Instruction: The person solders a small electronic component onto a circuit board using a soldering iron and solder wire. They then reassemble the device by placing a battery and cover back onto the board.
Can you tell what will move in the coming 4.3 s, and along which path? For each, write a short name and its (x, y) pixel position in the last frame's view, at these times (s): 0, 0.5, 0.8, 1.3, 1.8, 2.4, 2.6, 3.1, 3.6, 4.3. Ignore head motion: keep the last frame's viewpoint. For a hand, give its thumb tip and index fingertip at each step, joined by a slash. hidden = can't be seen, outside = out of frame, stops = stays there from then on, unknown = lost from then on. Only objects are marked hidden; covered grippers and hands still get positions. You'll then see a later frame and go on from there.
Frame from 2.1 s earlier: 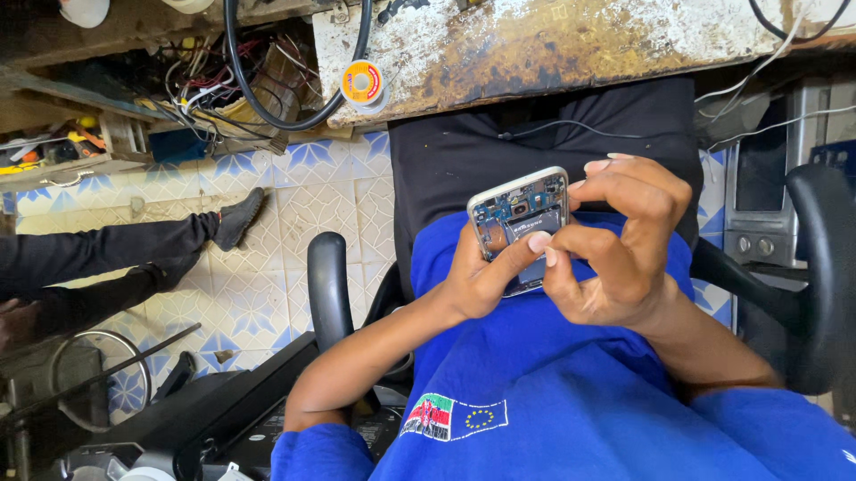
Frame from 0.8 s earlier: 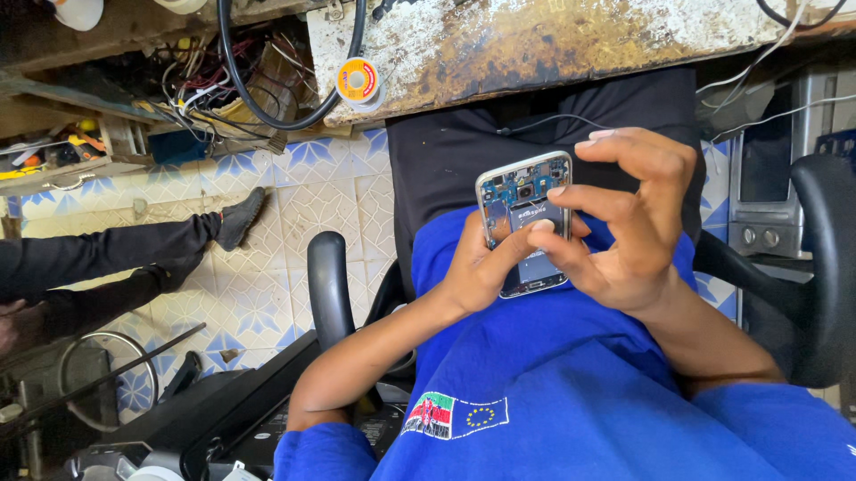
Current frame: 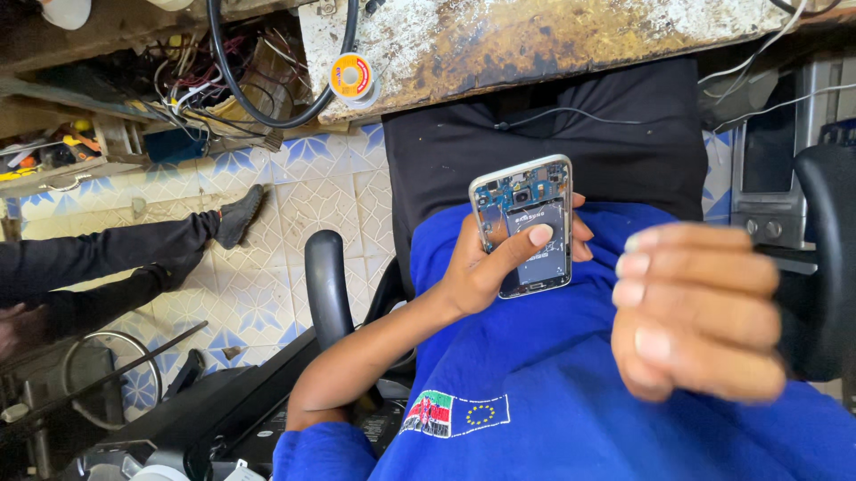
left hand: (546, 232)/(579, 209) (543, 257)/(572, 219) (534, 257)/(563, 218) (529, 256)/(559, 218) (530, 259)/(553, 220) (529, 261)/(555, 218) (530, 260)/(556, 221) (528, 253)/(554, 211) (527, 252)/(553, 208) (517, 217)/(551, 203)
right hand: (658, 381)/(664, 343) (582, 430)/(571, 432) (610, 413)/(564, 424) (586, 427)/(595, 388) (539, 249)/(548, 242) (541, 237)/(555, 243) (541, 235)/(558, 241) (545, 223)/(561, 234) (545, 225)/(564, 231) (554, 213)/(573, 206)

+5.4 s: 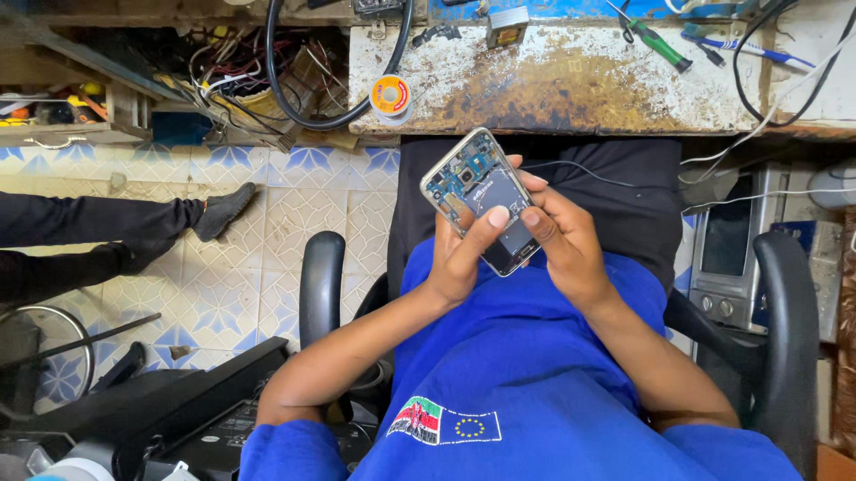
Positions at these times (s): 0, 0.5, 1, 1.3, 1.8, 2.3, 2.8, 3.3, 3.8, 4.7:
left hand: (502, 212)/(511, 158) (499, 280)/(518, 257) (488, 271)/(507, 261) (486, 275)/(510, 267) (492, 303)/(511, 305) (491, 311)/(504, 311) (494, 307)/(505, 305) (493, 307)/(505, 302) (493, 305)/(505, 300) (517, 285)/(522, 265)
right hand: (528, 201)/(514, 221) (538, 241)/(513, 246) (517, 253)/(500, 253) (511, 317)/(483, 245) (485, 354)/(486, 261) (473, 353)/(483, 269) (485, 346)/(491, 274) (486, 342)/(491, 277) (485, 342)/(488, 272) (527, 295)/(506, 251)

